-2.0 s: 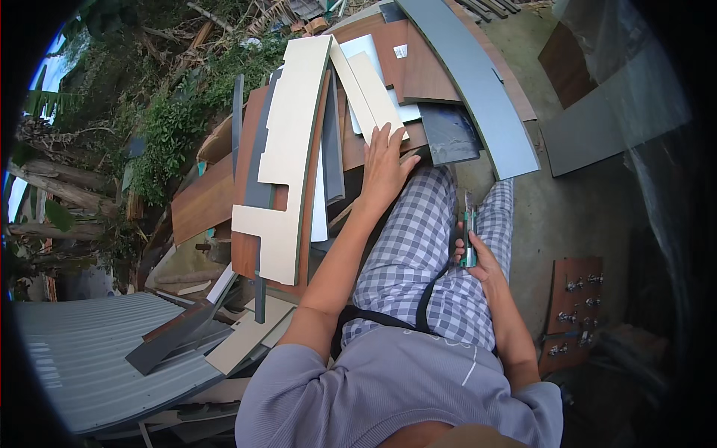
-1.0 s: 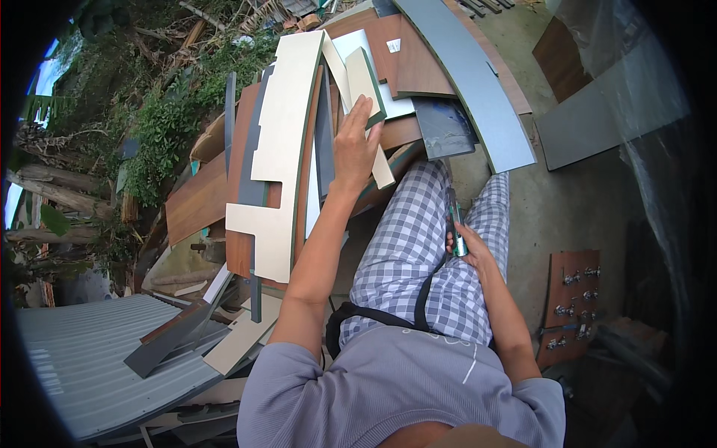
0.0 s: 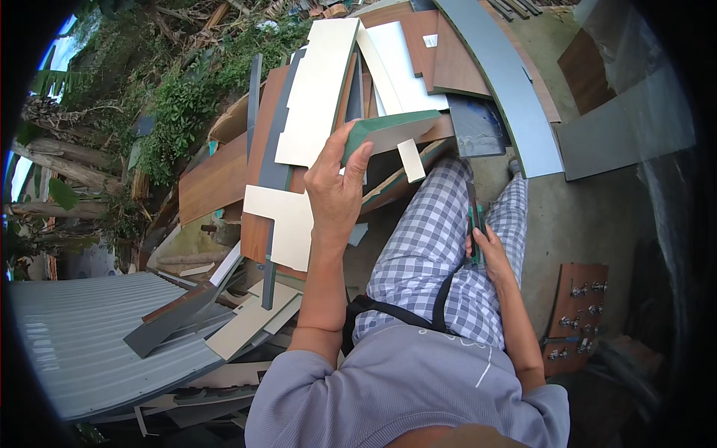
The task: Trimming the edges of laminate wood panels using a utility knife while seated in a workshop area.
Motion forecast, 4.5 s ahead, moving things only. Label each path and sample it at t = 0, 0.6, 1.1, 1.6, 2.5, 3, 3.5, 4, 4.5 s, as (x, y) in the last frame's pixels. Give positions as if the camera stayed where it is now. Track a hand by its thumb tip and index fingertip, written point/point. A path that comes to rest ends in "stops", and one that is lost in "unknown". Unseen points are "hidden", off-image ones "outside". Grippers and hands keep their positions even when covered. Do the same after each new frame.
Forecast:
green and black utility knife: (475, 227) (439, 190) (435, 171) (458, 141) (459, 151) (461, 147) (471, 173) (488, 153) (454, 189)
short cream laminate panel: (392, 131) (407, 140) (404, 142) (406, 138) (376, 141) (379, 133) (403, 132) (419, 146) (400, 160)
left hand: (369, 144)/(354, 124) (393, 166)/(382, 139) (386, 168)/(376, 141) (382, 165)/(373, 140) (329, 145)/(302, 137) (362, 128)/(333, 107) (434, 135)/(413, 98) (449, 147)/(434, 105) (421, 179)/(407, 150)
right hand: (475, 228)/(468, 228) (449, 215)/(448, 173) (442, 195)/(442, 160) (463, 151)/(463, 133) (464, 162)/(466, 146) (467, 159)/(465, 144) (493, 205)/(472, 158) (510, 188)/(488, 143) (471, 212)/(457, 170)

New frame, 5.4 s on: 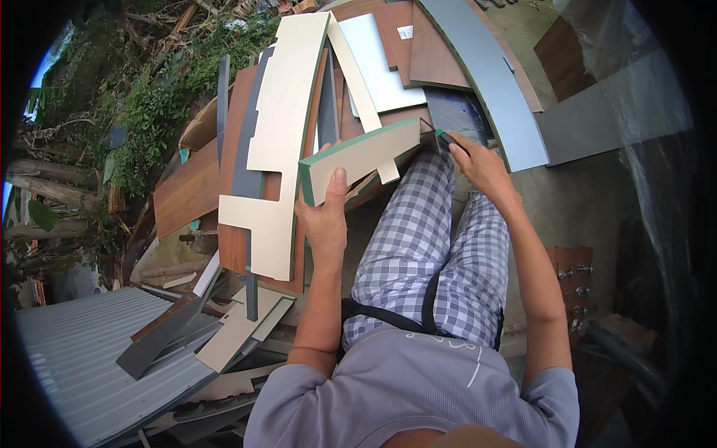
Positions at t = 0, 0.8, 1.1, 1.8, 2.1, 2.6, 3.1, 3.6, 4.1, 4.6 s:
green and black utility knife: (447, 139) (430, 189) (435, 195) (438, 204) (439, 205) (478, 233) (500, 231) (490, 222) (491, 218) (532, 213)
short cream laminate panel: (361, 157) (282, 144) (232, 139) (240, 146) stops
long narrow cream laminate strip: (363, 97) (363, 97) (363, 97) (363, 97) (363, 97) (363, 97) (363, 97) (357, 90) (358, 128) (353, 134)
left hand: (347, 168)/(334, 149) (242, 193)/(249, 174) (211, 184)/(224, 167) (224, 184)/(241, 168) (221, 187)/(245, 174) (498, 185)/(480, 135) (504, 139)/(479, 125) (381, 122)/(348, 108) (355, 148)/(366, 155) (339, 131)/(355, 144)
right hand: (454, 147)/(456, 132) (441, 186)/(432, 173) (447, 194)/(434, 181) (449, 203)/(435, 193) (449, 211)/(439, 214) (482, 221)/(474, 228) (506, 225)/(497, 217) (497, 213)/(491, 208) (498, 210)/(491, 208) (541, 210)/(535, 196)

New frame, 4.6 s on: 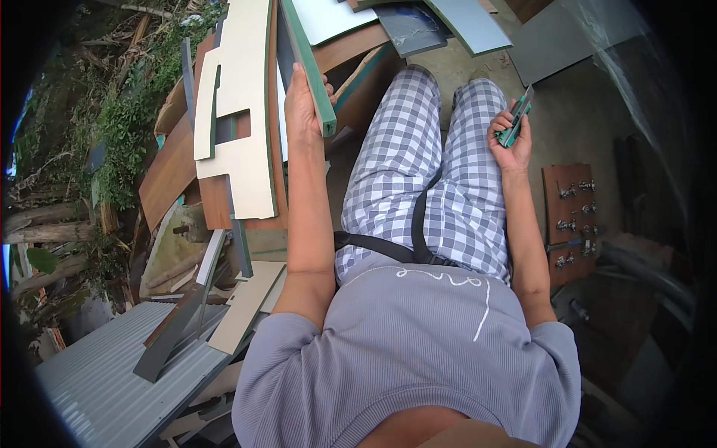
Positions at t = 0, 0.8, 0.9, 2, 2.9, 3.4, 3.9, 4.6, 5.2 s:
green and black utility knife: (515, 119) (525, 128) (502, 125) (371, 59) (372, 7) (404, 62) (384, 164) (353, 138) (330, 17)
long narrow cream laminate strip: (307, 58) (342, 54) (335, 51) (309, 73) (306, 87) (303, 82) (315, 73) (311, 103) (311, 118)
left hand: (295, 64)/(314, 72) (337, 67)/(357, 73) (330, 65)/(353, 69) (311, 116)/(342, 107) (310, 150)/(348, 142) (304, 118)/(334, 115) (314, 96)/(338, 82) (309, 135)/(332, 126) (312, 185)/(331, 170)
right hand: (524, 115)/(514, 101) (542, 133)/(517, 114) (518, 133)/(500, 109) (391, 70)/(368, 50) (380, 11)/(379, 2) (416, 74)/(407, 58) (405, 176)/(380, 148) (380, 144)/(353, 125) (338, 25)/(331, 11)

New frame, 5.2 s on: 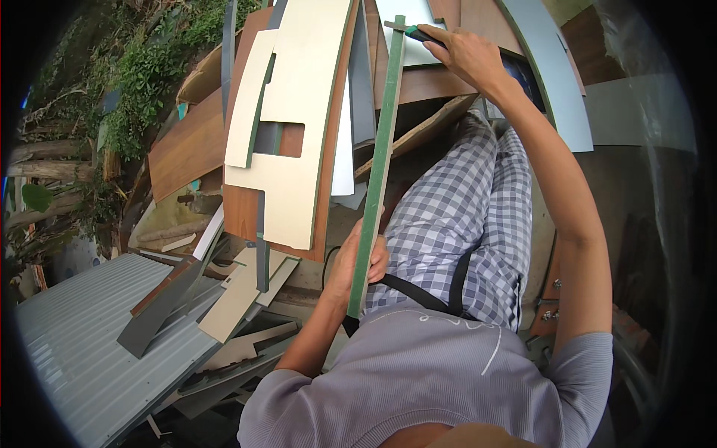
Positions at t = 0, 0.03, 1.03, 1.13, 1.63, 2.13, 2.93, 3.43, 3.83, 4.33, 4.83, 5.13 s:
green and black utility knife: (419, 34) (420, 33) (435, 116) (445, 128) (532, 34) (531, 37) (541, 107) (503, 130) (487, 147) (473, 169) (484, 173) (487, 174)
long narrow cream laminate strip: (380, 157) (380, 156) (395, 150) (403, 147) (451, 137) (457, 142) (264, 77) (289, 64) (312, 55) (379, 45) stops
brown wood-grain panel: (486, 20) (486, 20) (486, 20) (486, 20) (486, 20) (486, 20) (486, 20) (486, 20) (486, 20) (486, 20) (475, 13) outside
left hand: (362, 225)/(381, 209) (362, 226)/(380, 209) (372, 170)/(386, 163) (372, 163)/(387, 158) (377, 219)/(380, 183) (369, 240)/(392, 201) (281, 88)/(261, 85) (276, 99)/(251, 86) (283, 86)/(264, 75) (479, 60)/(469, 64) (474, 24)/(481, 41) outside/(428, 11)
right hand: (427, 46)/(421, 26) (425, 43)/(420, 24) (448, 130)/(444, 108) (455, 142)/(450, 117) (552, 48)/(528, 31) (555, 45)/(528, 34) (555, 116)/(541, 100) (520, 142)/(506, 126) (504, 155)/(489, 143) (484, 168)/(468, 171) (495, 172)/(475, 167) (498, 171)/(482, 170)

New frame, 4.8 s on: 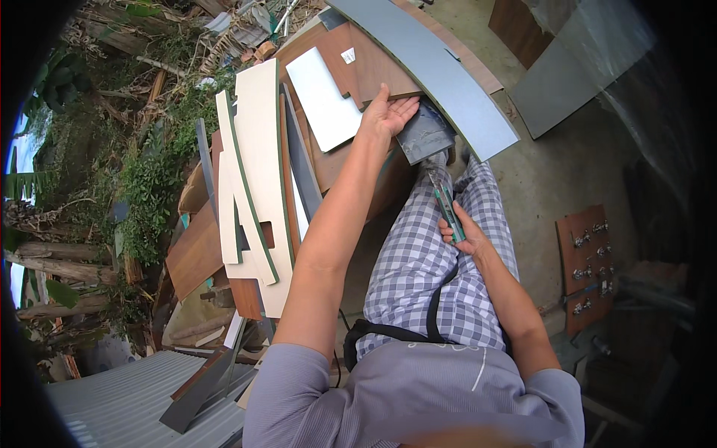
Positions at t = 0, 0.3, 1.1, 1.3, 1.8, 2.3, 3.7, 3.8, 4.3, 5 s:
green and black utility knife: (447, 207) (451, 206) (526, 157) (547, 161) (436, 150) (386, 145) (386, 191) (384, 179) (428, 202) (403, 139)
brown wood-grain panel: (381, 69) (353, 58) (337, 97) (324, 105) (333, 150) (326, 157) (280, 152) (290, 147) (357, 171) (333, 189)
left hand: (384, 79)/(401, 90) (336, 77)/(343, 87) (299, 129)/(301, 125) (276, 138)/(277, 131) (298, 186)/(285, 167) (301, 195)/(287, 176) (213, 231)/(223, 208) (226, 223)/(237, 200) (248, 236)/(304, 195) (318, 206)/(323, 187)
right hand: (456, 202)/(438, 204) (459, 199)/(446, 205) (539, 157)/(522, 159) (556, 163)/(540, 163) (449, 184)/(445, 133) (403, 169)/(392, 131) (389, 184)/(385, 174) (382, 180)/(379, 164) (404, 154)/(393, 170) (405, 155)/(402, 121)

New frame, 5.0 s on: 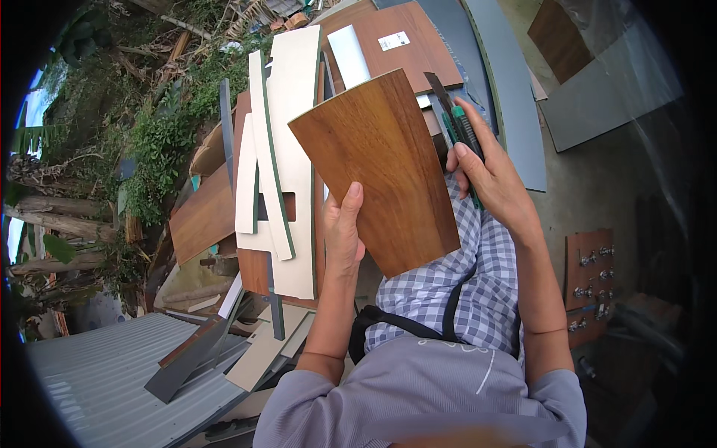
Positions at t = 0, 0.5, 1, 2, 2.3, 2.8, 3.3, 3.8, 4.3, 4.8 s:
green and black utility knife: (457, 129) (436, 198) (445, 186) (425, 209) (436, 219) (424, 240) (410, 256) (418, 249) (422, 246) hidden
brown wood-grain panel: (381, 168) (322, 147) (298, 161) (288, 168) (286, 170) (278, 175) (260, 184) (209, 115) (258, 110) (262, 112)
left hand: (356, 183)/(360, 164) (307, 180)/(303, 157) (263, 202)/(270, 165) (264, 220)/(262, 180) (256, 223)/(257, 183) (240, 221)/(246, 184) (215, 232)/(220, 192) (211, 119)/(202, 116) (278, 92)/(268, 81) (298, 100)/(273, 82)
right hand: (459, 145)/(457, 109) (441, 210)/(434, 177) (445, 210)/(444, 173) (427, 225)/(423, 194) (428, 210)/(420, 193) (418, 225)/(405, 225) (401, 252)/(389, 249) (412, 245)/(401, 237) (416, 241)/(407, 232) unknown

